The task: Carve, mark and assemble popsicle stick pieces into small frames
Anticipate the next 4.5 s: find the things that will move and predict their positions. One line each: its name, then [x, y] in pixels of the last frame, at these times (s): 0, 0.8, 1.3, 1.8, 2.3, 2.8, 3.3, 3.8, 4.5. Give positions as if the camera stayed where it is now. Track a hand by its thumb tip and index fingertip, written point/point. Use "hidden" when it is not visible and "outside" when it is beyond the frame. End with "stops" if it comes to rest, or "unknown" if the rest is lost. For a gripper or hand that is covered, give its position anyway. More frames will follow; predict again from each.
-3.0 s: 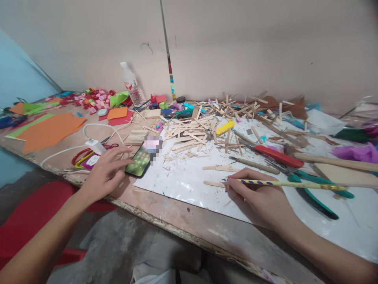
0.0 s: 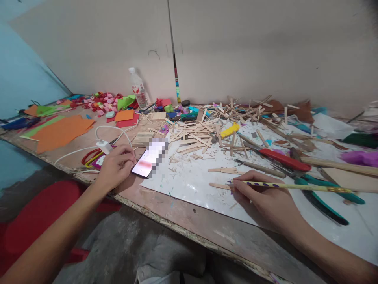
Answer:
yellow patterned pencil: [291, 186] [290, 186] [289, 186] [304, 188] [289, 185] [285, 189] stops
left hand: [131, 161]/[136, 167] [135, 161]/[145, 159] [130, 165]/[139, 169] [158, 181]/[166, 178] [218, 184]/[217, 189] stops
right hand: [234, 187]/[238, 195] [236, 184]/[239, 193] [234, 183]/[238, 192] [234, 183]/[238, 189] [232, 181]/[238, 186] [233, 188]/[233, 190] stops

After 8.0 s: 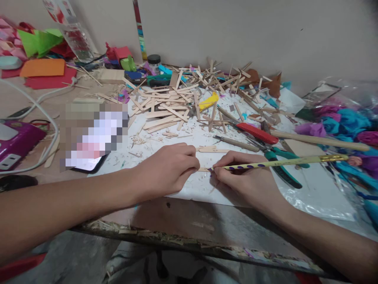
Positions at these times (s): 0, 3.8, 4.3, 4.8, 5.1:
yellow patterned pencil: [275, 163] [258, 197] stops
pencil-marked popsicle stick: [202, 170] [210, 172] stops

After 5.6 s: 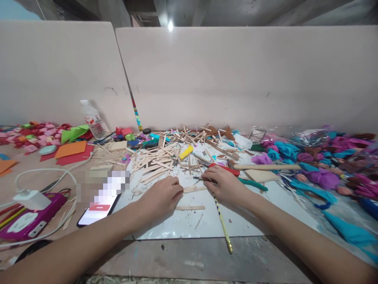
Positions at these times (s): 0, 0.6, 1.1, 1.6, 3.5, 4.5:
olive-handled craft knife: [209, 180] [209, 167] [212, 167] [214, 186] [220, 196] [217, 198]
left hand: [180, 192]/[179, 199] [177, 190]/[177, 196] [178, 191]/[177, 195] [183, 206]/[184, 208] [192, 204]/[201, 202] [184, 206]/[182, 213]
right hand: [206, 181]/[201, 182] [214, 172]/[206, 172] [206, 168]/[207, 167] [203, 184]/[195, 181] [203, 195]/[200, 192] [201, 199]/[197, 194]

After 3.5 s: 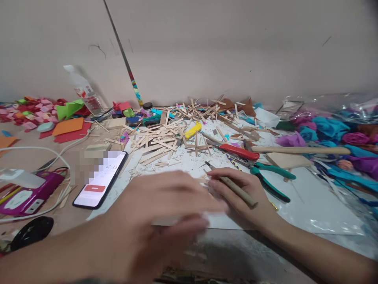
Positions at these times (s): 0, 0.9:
left hand: [198, 202]/[211, 199] [188, 194]/[185, 202]

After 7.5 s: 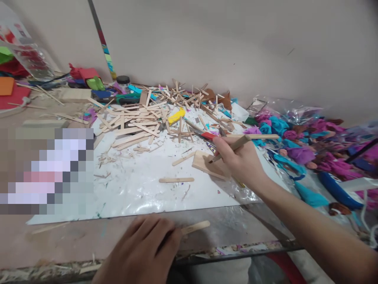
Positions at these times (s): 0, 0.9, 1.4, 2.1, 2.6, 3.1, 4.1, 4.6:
olive-handled craft knife: [230, 148] [254, 146] [222, 147] [218, 143] [218, 143] [206, 141] [255, 226] [221, 220]
pencil-marked popsicle stick: [194, 228] [192, 227] [191, 227] [192, 226] [191, 227] [191, 226] [186, 228] [180, 228]
left hand: [171, 243]/[183, 237] [173, 242]/[177, 246] [170, 240]/[178, 242] [165, 240]/[174, 246] [168, 238]/[174, 246] [166, 250]/[173, 245] [160, 240]/[173, 237] [157, 237]/[167, 246]
right hand: [213, 138]/[218, 158] [257, 119]/[235, 142] [207, 123]/[215, 151] [231, 184]/[228, 176] [228, 191]/[226, 193] [196, 142]/[202, 149] [216, 222]/[211, 217] [193, 220]/[194, 222]

